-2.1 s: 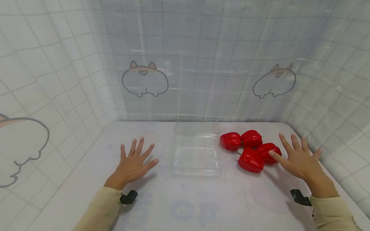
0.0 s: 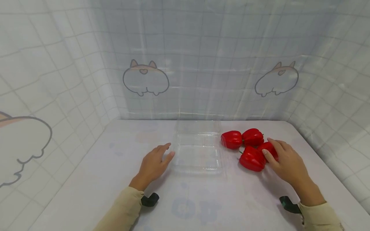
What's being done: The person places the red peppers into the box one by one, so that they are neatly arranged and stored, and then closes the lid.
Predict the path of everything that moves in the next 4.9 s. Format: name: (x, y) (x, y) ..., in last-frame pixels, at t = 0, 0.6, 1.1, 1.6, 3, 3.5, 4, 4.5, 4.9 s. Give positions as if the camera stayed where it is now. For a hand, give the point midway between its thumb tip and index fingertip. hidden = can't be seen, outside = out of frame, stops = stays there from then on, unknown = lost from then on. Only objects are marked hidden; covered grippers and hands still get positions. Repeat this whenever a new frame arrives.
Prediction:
red bell pepper: (252, 159) (252, 159) (252, 159) (250, 158) (249, 158) (249, 157) (247, 156) (243, 150) (242, 145)
right hand: (264, 148) (256, 152) (253, 157) (248, 161) (248, 161) (248, 158) (246, 157) (243, 150) (243, 144)

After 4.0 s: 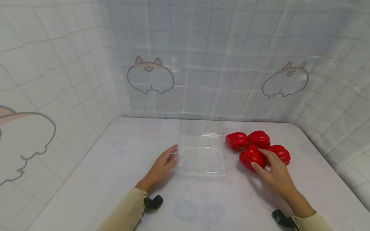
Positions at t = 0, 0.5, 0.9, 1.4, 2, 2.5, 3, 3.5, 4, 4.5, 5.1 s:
red bell pepper: (252, 158) (249, 153) (247, 148) (247, 144) (241, 143) (233, 142) (227, 141) (222, 142) (218, 142) (214, 141) (207, 143)
right hand: (251, 160) (248, 152) (248, 146) (250, 140) (242, 139) (233, 139) (225, 138) (220, 137) (215, 138) (211, 138) (205, 140)

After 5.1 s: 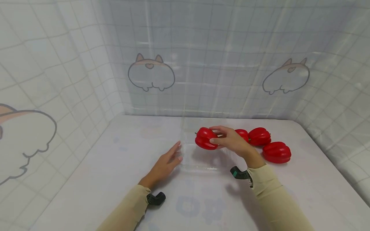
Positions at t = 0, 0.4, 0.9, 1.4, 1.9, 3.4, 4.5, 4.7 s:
red bell pepper: (207, 139) (202, 142) (199, 143) (197, 145) stops
right hand: (205, 136) (200, 139) (195, 141) (192, 143) (193, 142) (194, 142) (199, 140) (203, 137)

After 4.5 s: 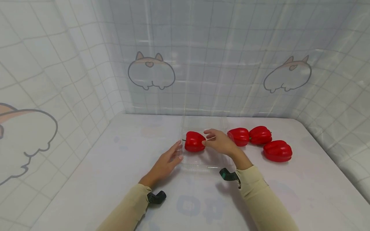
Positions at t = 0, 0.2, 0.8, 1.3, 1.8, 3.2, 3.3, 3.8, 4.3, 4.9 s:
red bell pepper: (238, 137) (238, 137) (238, 137) (238, 137) (238, 137) (241, 138) (241, 138) (243, 138) (246, 137) (248, 132)
right hand: (199, 139) (203, 135) (230, 129) (243, 125) (243, 130) (239, 136) (239, 136) (240, 136) (243, 134) (246, 130)

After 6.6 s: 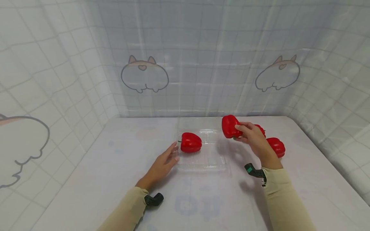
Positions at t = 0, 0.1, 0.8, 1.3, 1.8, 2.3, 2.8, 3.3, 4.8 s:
red bell pepper: (231, 126) (231, 127) (231, 128) (230, 131) (230, 132) (230, 132) (230, 132) (229, 132) (222, 137)
right hand: (232, 125) (233, 125) (232, 125) (231, 127) (231, 126) (231, 128) (232, 128) (230, 125) (221, 134)

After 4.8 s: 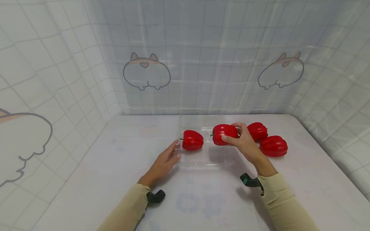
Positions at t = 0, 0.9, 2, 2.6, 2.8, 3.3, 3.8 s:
red bell pepper: (224, 135) (221, 135) (219, 139) (217, 140) stops
right hand: (223, 132) (215, 135) (211, 138) stops

